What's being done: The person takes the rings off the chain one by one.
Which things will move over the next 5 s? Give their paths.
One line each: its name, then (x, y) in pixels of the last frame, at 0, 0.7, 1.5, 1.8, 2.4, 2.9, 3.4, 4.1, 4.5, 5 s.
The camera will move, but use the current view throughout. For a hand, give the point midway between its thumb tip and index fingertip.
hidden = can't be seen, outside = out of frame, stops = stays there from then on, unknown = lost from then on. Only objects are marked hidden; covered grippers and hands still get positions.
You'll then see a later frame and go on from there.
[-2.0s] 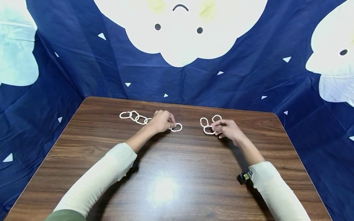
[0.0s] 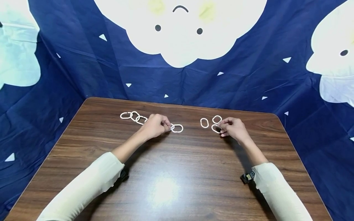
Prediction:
white plastic ring: (177, 128) (177, 128) (177, 128) (177, 128) (177, 128) (177, 127) (176, 129) (178, 126) (176, 122) (177, 121)
right hand: (214, 125) (207, 126) (197, 127) (192, 127) (178, 128) (173, 126) (173, 128) (175, 126) (173, 123) (173, 122)

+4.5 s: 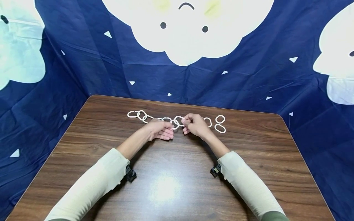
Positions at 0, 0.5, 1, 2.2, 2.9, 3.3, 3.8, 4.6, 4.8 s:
white plastic ring: (180, 121) (180, 120) (181, 118) (185, 118) (190, 123) stops
right hand: (177, 122) (177, 120) (177, 119) (182, 119) (186, 125) (188, 127) stops

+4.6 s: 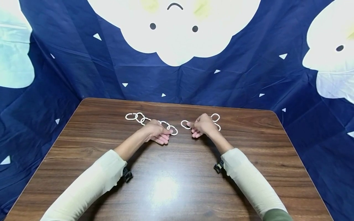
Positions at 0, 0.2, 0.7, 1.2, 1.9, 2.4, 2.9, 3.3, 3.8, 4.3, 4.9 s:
right hand: (185, 127) (185, 128) (184, 129) (179, 133) (171, 136) (174, 135) (172, 134) (172, 134) (171, 131) (168, 131) (164, 132)

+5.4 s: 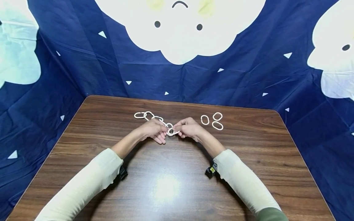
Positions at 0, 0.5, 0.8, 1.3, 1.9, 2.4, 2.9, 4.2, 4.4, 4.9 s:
white plastic ring: (174, 131) (175, 132) (179, 133) (185, 133) (193, 135) (201, 135) stops
left hand: (163, 133) (163, 133) (163, 133) (164, 134) (164, 134) (164, 134) (163, 134) (154, 124) (153, 124) (154, 121)
right hand: (168, 130) (170, 131) (173, 131) (181, 130) (190, 134) (199, 133) (201, 132) (197, 131) (192, 131) (182, 133)

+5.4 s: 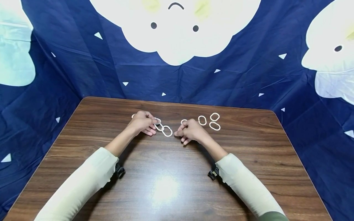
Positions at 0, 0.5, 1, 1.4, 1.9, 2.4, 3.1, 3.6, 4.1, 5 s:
right hand: (171, 135) (165, 132) (164, 132) (165, 132) (168, 127) (169, 124) (164, 125) (160, 124) (158, 126) (158, 127)

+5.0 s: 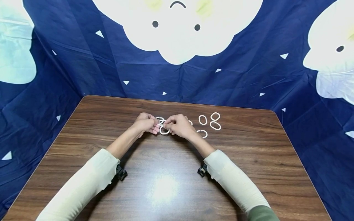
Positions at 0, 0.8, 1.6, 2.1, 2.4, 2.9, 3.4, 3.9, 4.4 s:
white plastic ring: (165, 130) (175, 125) (188, 116) stops
left hand: (154, 123) (155, 123) (154, 124) (152, 123) (149, 123) (149, 119) (150, 117) (150, 119) (150, 120)
right hand: (159, 126) (170, 122) (186, 114) (189, 114) (189, 114) (189, 115) (189, 116) (187, 116) (178, 122)

